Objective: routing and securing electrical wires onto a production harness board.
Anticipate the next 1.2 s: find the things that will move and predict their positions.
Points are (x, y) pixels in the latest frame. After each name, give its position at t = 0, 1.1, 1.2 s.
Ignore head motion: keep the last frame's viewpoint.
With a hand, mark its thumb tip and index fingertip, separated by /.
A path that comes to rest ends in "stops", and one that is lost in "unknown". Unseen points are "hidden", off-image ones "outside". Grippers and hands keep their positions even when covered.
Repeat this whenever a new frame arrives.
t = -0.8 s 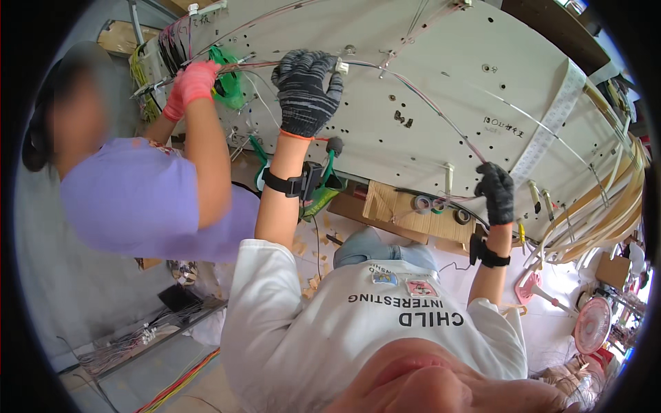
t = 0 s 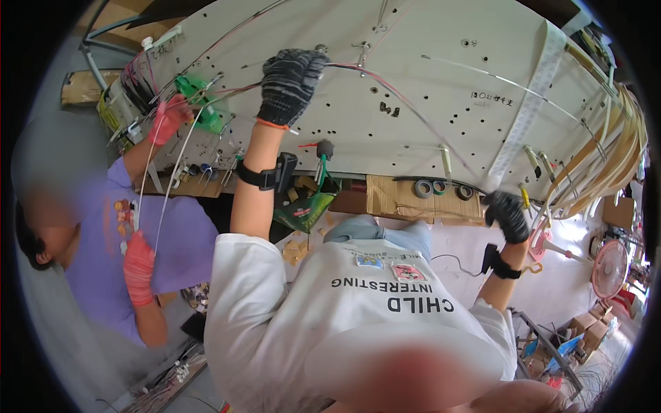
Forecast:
bundle of thin red and multicolored wires: (398, 94) (445, 82) (445, 81)
left hand: (318, 67)/(320, 57) (346, 79)/(347, 63) (346, 78)/(346, 62)
right hand: (495, 198)/(489, 202) (630, 185)/(629, 175) (627, 184)/(626, 172)

